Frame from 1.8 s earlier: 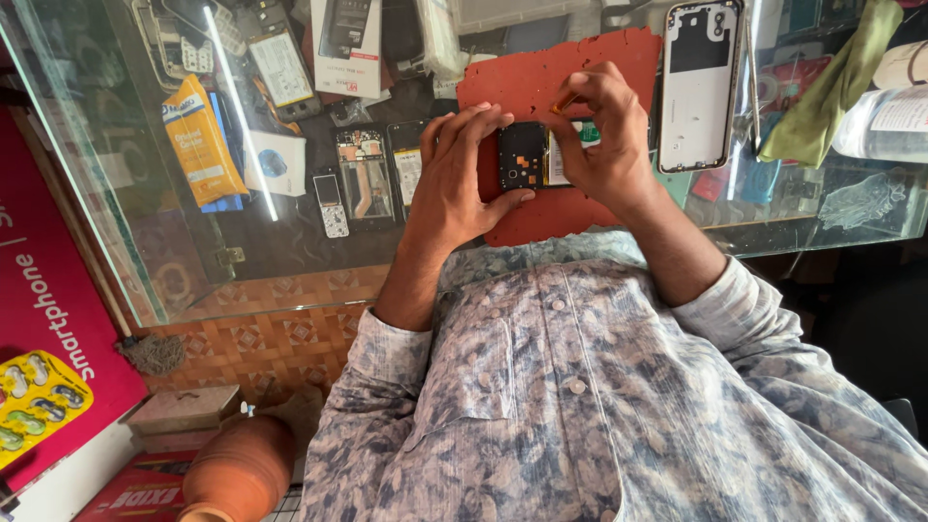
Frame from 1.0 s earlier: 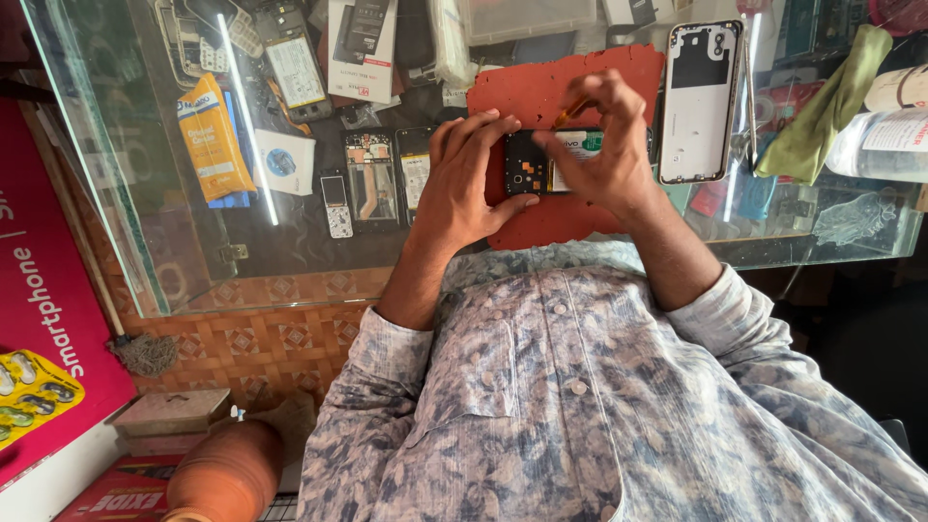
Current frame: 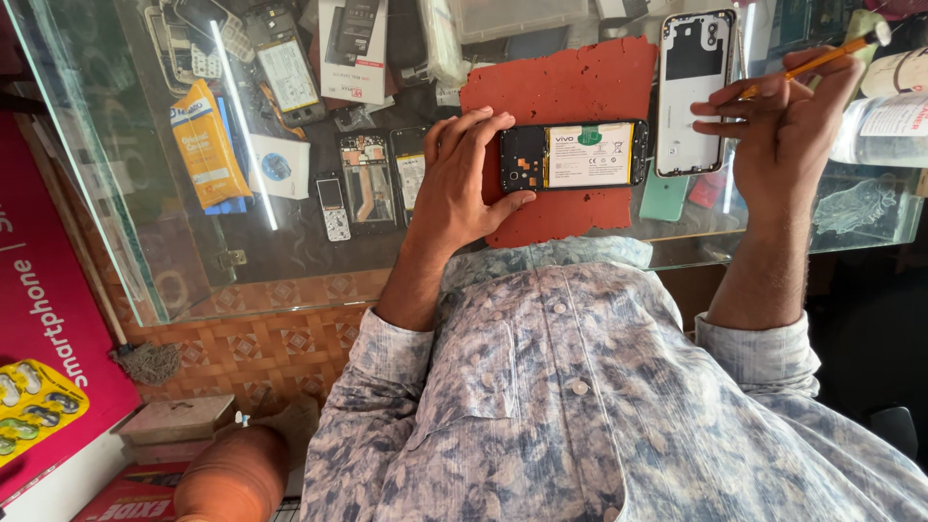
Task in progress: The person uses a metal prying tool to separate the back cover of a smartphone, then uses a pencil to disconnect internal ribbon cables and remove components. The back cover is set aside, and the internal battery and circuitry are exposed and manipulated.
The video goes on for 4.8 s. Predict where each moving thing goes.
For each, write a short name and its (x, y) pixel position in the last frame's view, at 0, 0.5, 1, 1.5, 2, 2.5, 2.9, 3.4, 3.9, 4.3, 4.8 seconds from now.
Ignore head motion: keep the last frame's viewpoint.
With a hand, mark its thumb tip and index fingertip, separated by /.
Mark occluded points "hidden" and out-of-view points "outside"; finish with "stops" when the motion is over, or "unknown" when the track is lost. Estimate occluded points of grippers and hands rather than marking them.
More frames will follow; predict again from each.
orange precision screwdriver: (806, 67) (563, 147) (530, 152) (516, 171) (530, 146) (529, 149) (537, 134) (551, 138) (755, 79) (781, 87) (568, 169)
left hand: (538, 201)/(506, 120) (535, 198)/(493, 108) (537, 199)/(493, 110) (534, 195)/(489, 107) (532, 198)/(496, 113) (534, 200)/(491, 112) (535, 198)/(492, 111) (535, 199)/(500, 116) stops
right hand: (773, 77)/(784, 71) (558, 158)/(600, 121) (528, 162)/(540, 150) (520, 179)/(521, 171) (517, 159)/(526, 138) (527, 160)/(531, 132) (522, 153)/(533, 117) (551, 147)/(572, 109) (731, 85)/(746, 81) (753, 91)/(765, 79) (556, 179)/(594, 154)

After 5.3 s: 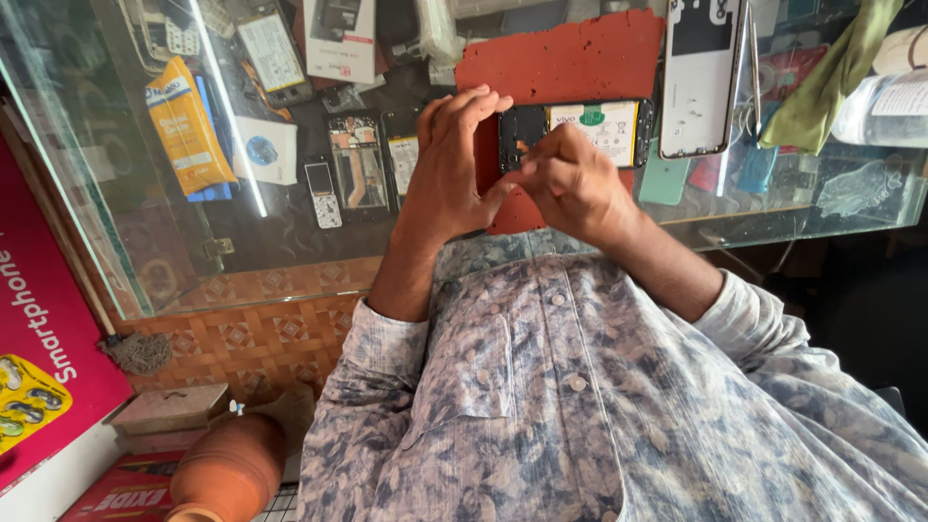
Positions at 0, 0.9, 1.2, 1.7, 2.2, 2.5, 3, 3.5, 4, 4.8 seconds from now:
orange precision screwdriver: (532, 165) (524, 168) hidden hidden hidden hidden (506, 219) (496, 235) (561, 147) (545, 151)
left hand: (523, 175)/(491, 98) (527, 177)/(488, 102) (528, 164)/(505, 94) (536, 152)/(519, 83) (543, 159)/(513, 82) (529, 165)/(497, 90) (512, 162)/(487, 92) (487, 156)/(494, 91) (519, 177)/(505, 91) unknown
right hand: (514, 179)/(525, 172) (515, 181)/(534, 171) (537, 206)/(517, 195) (549, 184)/(537, 177) (552, 203)/(534, 188) (533, 180)/(531, 173) (525, 194)/(503, 180) (520, 246)/(512, 230) (559, 164)/(596, 130) (550, 159)/(569, 137)

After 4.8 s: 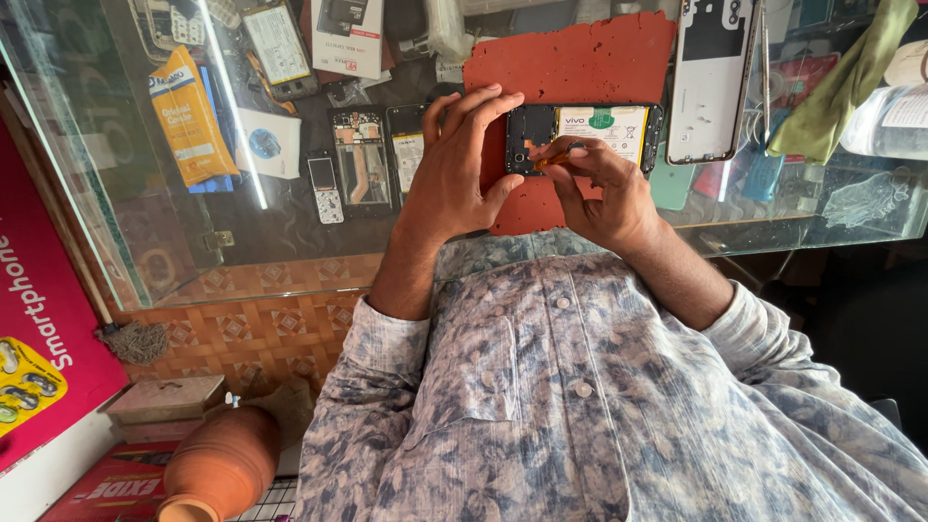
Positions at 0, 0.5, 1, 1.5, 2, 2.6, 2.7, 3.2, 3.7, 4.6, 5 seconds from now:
orange precision screwdriver: (551, 160) (551, 151) (560, 143) (568, 135) (577, 127) (638, 113) (642, 115) (565, 130) (528, 143) (523, 127) (528, 119)
right hand: (555, 168)/(575, 147) (538, 173)/(539, 158) (541, 190)/(539, 171) (535, 190)/(542, 159) (583, 155)/(574, 106) (625, 124)/(644, 99) (630, 126)/(649, 102) (548, 142)/(587, 116) (521, 145)/(535, 132) (519, 140)/(529, 113) (520, 130)/(549, 97)

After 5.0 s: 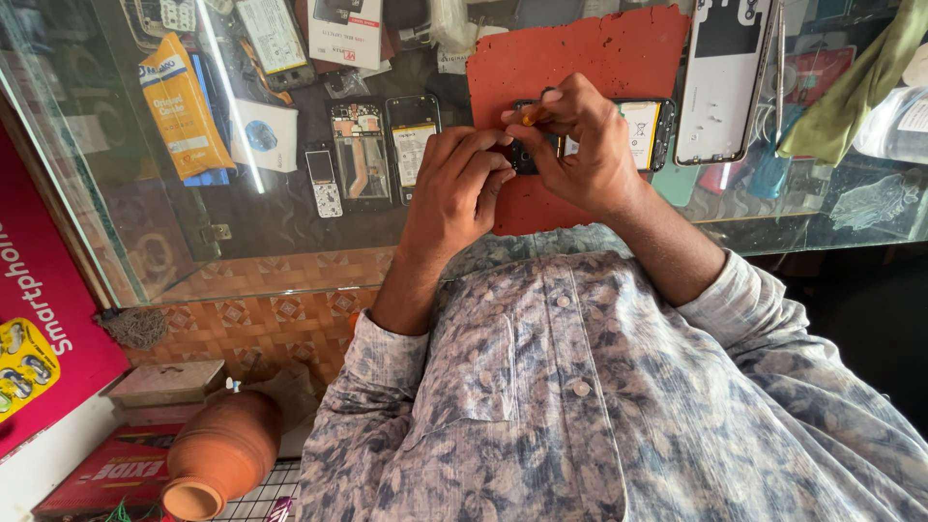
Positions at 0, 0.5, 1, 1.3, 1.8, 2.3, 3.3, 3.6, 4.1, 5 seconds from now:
orange precision screwdriver: (532, 115) (521, 134) (527, 141) (521, 147) (522, 139) (523, 131) (532, 116) (540, 118) (787, 77) (649, 81)
left hand: (512, 171)/(500, 169) (512, 170)/(501, 166) (511, 171)/(504, 164) (507, 169)/(503, 160) (508, 168)/(506, 158) (507, 164)/(500, 158) (497, 149)/(492, 137) (508, 146)/(502, 132) (673, 122)/(694, 96) (536, 188)/(493, 93)
right hand: (523, 125)/(554, 92) (508, 141)/(515, 124) (523, 145)/(532, 135) (534, 148)/(519, 146) (531, 150)/(516, 150) (520, 138)/(527, 114) (520, 130)/(532, 87) (546, 128)/(560, 92) (742, 87)/(794, 62) (624, 97)/(684, 63)

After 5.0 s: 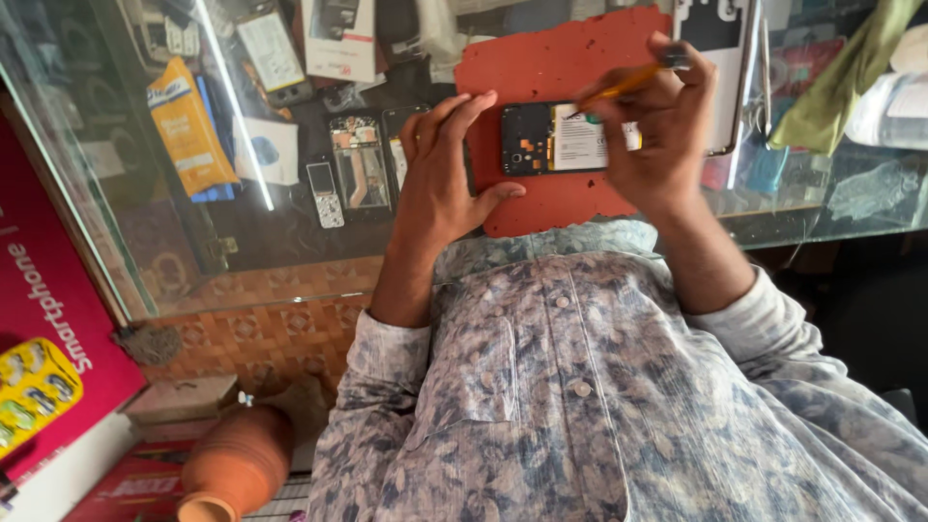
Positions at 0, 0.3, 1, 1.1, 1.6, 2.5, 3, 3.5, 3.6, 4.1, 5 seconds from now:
orange precision screwdriver: (626, 84) (531, 90) (520, 102) (516, 107) (508, 107) (522, 89) (518, 95) (565, 80) (568, 89) (535, 118) (505, 154)
left hand: (526, 192)/(479, 102) (518, 188)/(469, 106) (520, 189)/(478, 109) (520, 189)/(475, 108) (519, 188)/(471, 107) (518, 187)/(471, 108) (516, 188)/(470, 108) (521, 144)/(500, 103) (532, 139)/(517, 114) (506, 183)/(501, 169) (510, 185)/(501, 176)
right hand: (605, 100)/(657, 66) (527, 106)/(556, 65) (510, 109)/(535, 82) (515, 115)/(528, 96) (510, 113)/(516, 108) (502, 106)/(529, 61) (511, 117)/(535, 70) (554, 98)/(594, 46) (556, 107)/(608, 48) (524, 140)/(558, 98) (511, 157)/(501, 144)

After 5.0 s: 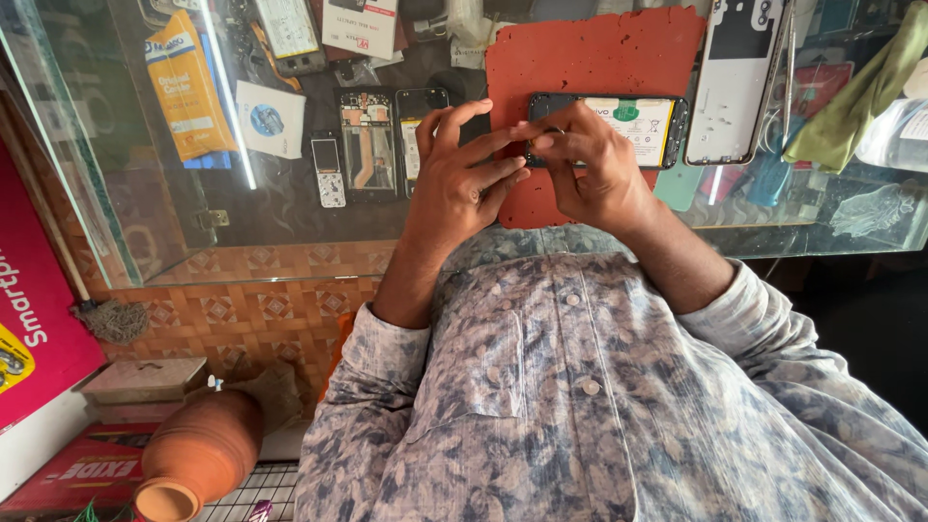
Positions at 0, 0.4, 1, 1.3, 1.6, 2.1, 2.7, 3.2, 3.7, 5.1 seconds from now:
orange precision screwdriver: (534, 144) (534, 143) (530, 154) (536, 138) (538, 145) (534, 144) (543, 140) (528, 163) (531, 155) (536, 142)
right hand: (537, 147)/(534, 132) (533, 144)/(545, 128) (535, 145)/(535, 142) (522, 140)/(542, 124) (533, 145)/(541, 136) (528, 149)/(535, 128) (531, 150)/(552, 127) (541, 159)/(526, 160) (537, 151)/(539, 139) (531, 150)/(544, 119)

